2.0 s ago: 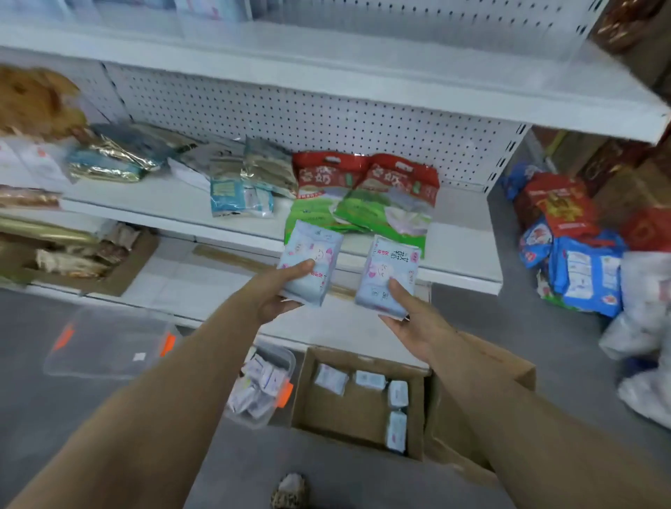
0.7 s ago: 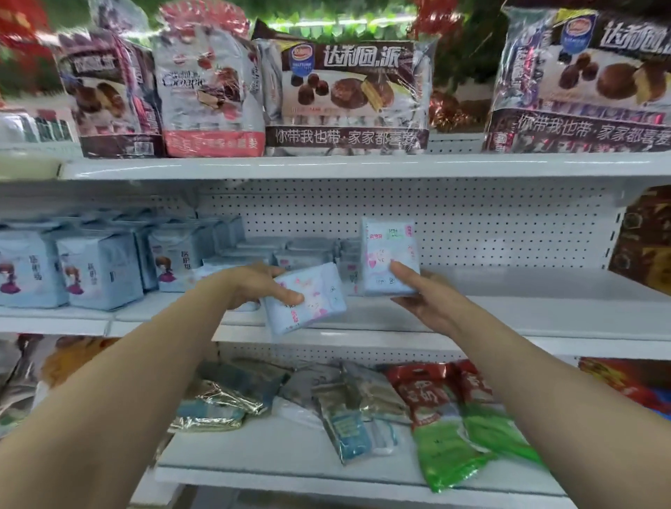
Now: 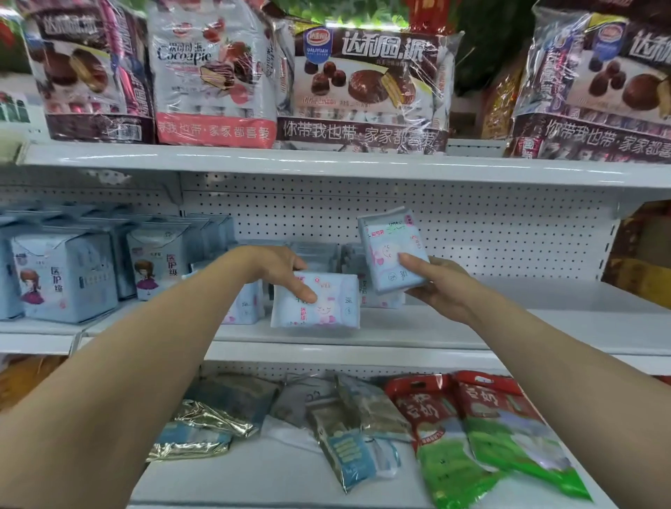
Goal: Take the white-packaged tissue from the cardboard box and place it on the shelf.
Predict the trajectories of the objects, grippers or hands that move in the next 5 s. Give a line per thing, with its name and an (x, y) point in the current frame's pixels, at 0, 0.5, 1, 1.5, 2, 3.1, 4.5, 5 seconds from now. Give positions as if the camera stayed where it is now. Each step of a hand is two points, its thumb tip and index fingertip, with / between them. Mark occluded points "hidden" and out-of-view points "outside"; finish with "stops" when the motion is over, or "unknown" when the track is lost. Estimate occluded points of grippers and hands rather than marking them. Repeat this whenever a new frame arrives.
pale blue tissue pack: (316, 300) (318, 291) (304, 291) (299, 289) (296, 289) hidden hidden hidden
pale blue tissue pack: (394, 250) (387, 246) (384, 246) (376, 255) (354, 266) (307, 306) (274, 294) (274, 294)
left hand: (314, 301)/(310, 287) (328, 274)/(313, 281) (297, 295)/(296, 266) (294, 291)/(293, 262) (310, 236)/(307, 227) (282, 303)/(281, 273) (515, 282)/(499, 237) outside/(670, 301)
right hand: (401, 257)/(396, 262) (391, 250)/(387, 255) (387, 247)/(383, 252) (381, 251)/(378, 254) (361, 253)/(361, 255) (309, 305)/(326, 278) (567, 286)/(575, 249) outside

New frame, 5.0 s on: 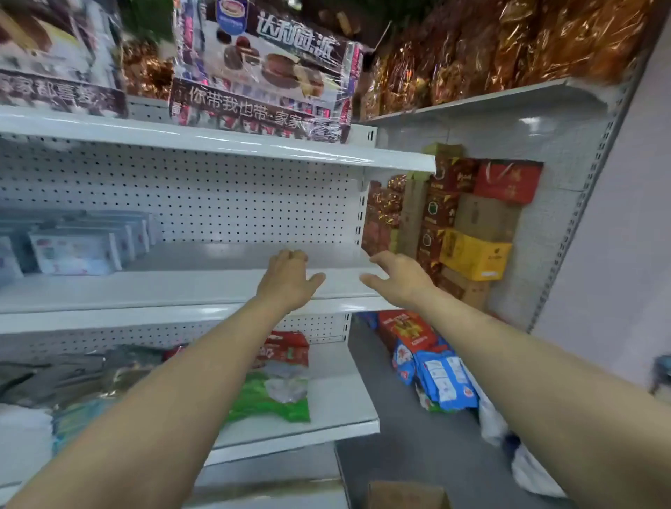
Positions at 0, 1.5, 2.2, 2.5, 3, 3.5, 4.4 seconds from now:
pale blue tissue pack: hidden outside outside outside outside outside (155, 426)
pale blue tissue pack: hidden outside outside outside outside outside (268, 399)
left hand: (322, 273)/(304, 255) outside outside outside outside outside (164, 412)/(159, 416)
right hand: (360, 275)/(371, 260) outside outside outside outside outside (267, 389)/(252, 385)

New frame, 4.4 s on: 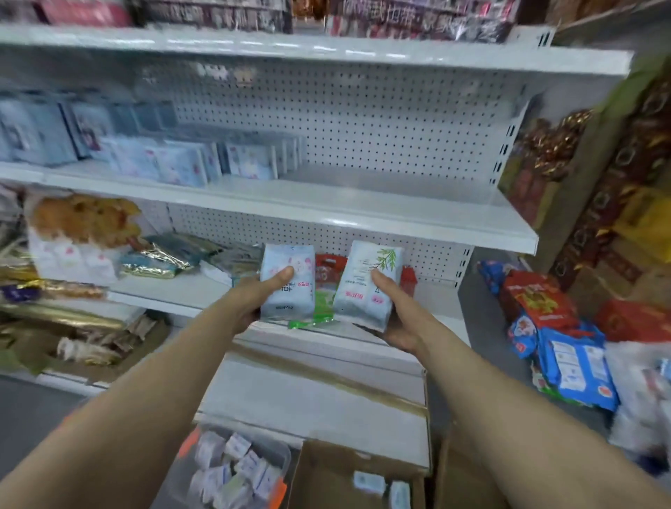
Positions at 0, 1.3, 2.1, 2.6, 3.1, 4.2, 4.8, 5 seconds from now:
pale blue tissue pack: (288, 282) (206, 177) (213, 174) (225, 176) (221, 167) (236, 159) (244, 149) (247, 154)
pale blue tissue pack: (368, 284) (278, 149) (284, 158) (282, 156) (291, 155) (294, 141) (299, 143) (301, 144)
left hand: (295, 271)/(291, 279) (198, 164)/(224, 187) (206, 163)/(229, 183) (226, 165)/(235, 180) (218, 157)/(239, 176) (239, 154)/(242, 155) (251, 138)/(255, 147) (248, 147)/(253, 143)
right hand: (369, 277)/(357, 275) (277, 140)/(284, 154) (287, 137)/(286, 161) (271, 143)/(289, 159) (288, 159)/(293, 161) (302, 133)/(306, 149) (306, 139)/(310, 150) (307, 140)/(313, 151)

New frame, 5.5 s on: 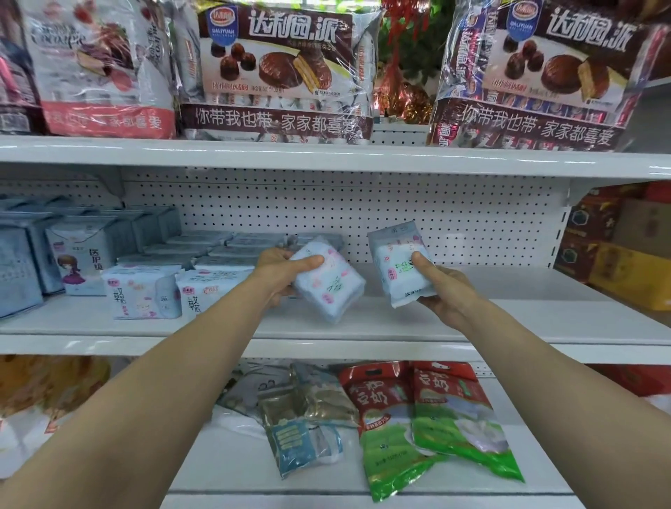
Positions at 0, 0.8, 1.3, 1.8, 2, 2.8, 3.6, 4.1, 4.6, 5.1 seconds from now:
pale blue tissue pack: (328, 278) (311, 296) (308, 290) (306, 292) (306, 292) (306, 292) (324, 277) (306, 291) stops
pale blue tissue pack: (402, 263) (388, 260) (388, 258) (345, 263) (335, 247) (365, 266) (397, 248) (373, 245) (344, 261) (349, 242)
left hand: (323, 262)/(308, 261) (307, 303)/(300, 270) (300, 298)/(295, 263) (280, 285)/(266, 255) (263, 294)/(261, 264) (317, 289)/(312, 252) (320, 276)/(300, 251) (301, 287)/(302, 258) (296, 243)/(289, 236) (309, 269)/(305, 252)
right hand: (412, 258)/(407, 268) (401, 254)/(396, 263) (401, 255)/(398, 260) (360, 263)/(370, 252) (353, 241)/(360, 236) (380, 261)/(389, 256) (409, 250)/(420, 250) (389, 248)/(399, 244) (365, 262)/(370, 248) (365, 243)/(372, 229)

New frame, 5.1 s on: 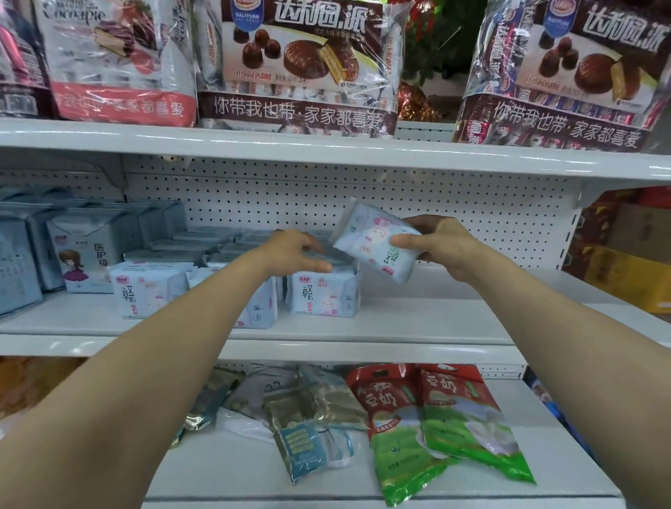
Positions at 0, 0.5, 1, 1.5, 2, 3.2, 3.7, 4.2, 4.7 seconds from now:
pale blue tissue pack: (323, 291) (322, 290) (302, 229) (294, 233) (327, 243) (317, 302) stops
pale blue tissue pack: (377, 240) (400, 251) (359, 288) (328, 290) (321, 293) hidden hidden hidden hidden
left hand: (332, 268)/(324, 251) (325, 293)/(321, 262) (311, 226)/(298, 207) (305, 228)/(290, 208) (334, 239)/(320, 217) (309, 308)/(307, 267) (309, 305)/(301, 264) (310, 310)/(302, 268) (307, 318)/(301, 269)
right hand: (391, 242)/(396, 228) (413, 251)/(417, 238) (376, 288)/(373, 268) (335, 292)/(349, 261) (348, 241)/(364, 210) (327, 309)/(341, 278) (328, 306)/(348, 271) stops

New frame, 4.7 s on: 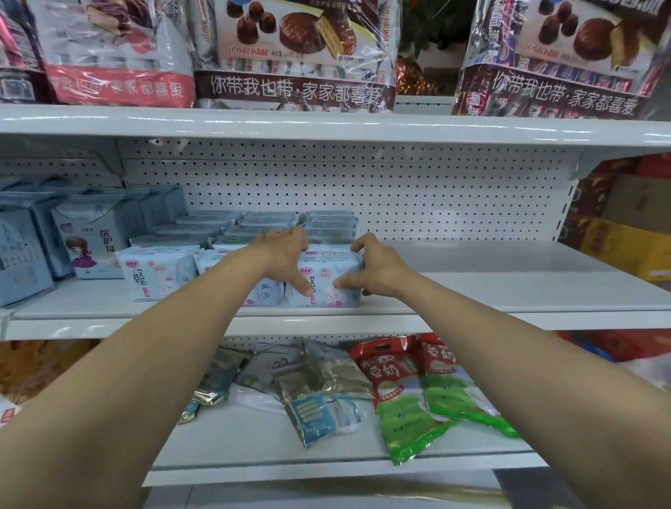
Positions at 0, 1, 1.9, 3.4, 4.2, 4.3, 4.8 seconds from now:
pale blue tissue pack: (324, 278) (375, 295) hidden hidden hidden hidden hidden
left hand: (314, 294)/(306, 248) (540, 273)/(511, 205) outside/(643, 382) outside outside outside outside
right hand: (334, 285)/(353, 251) (619, 284)/(610, 222) outside outside outside outside outside

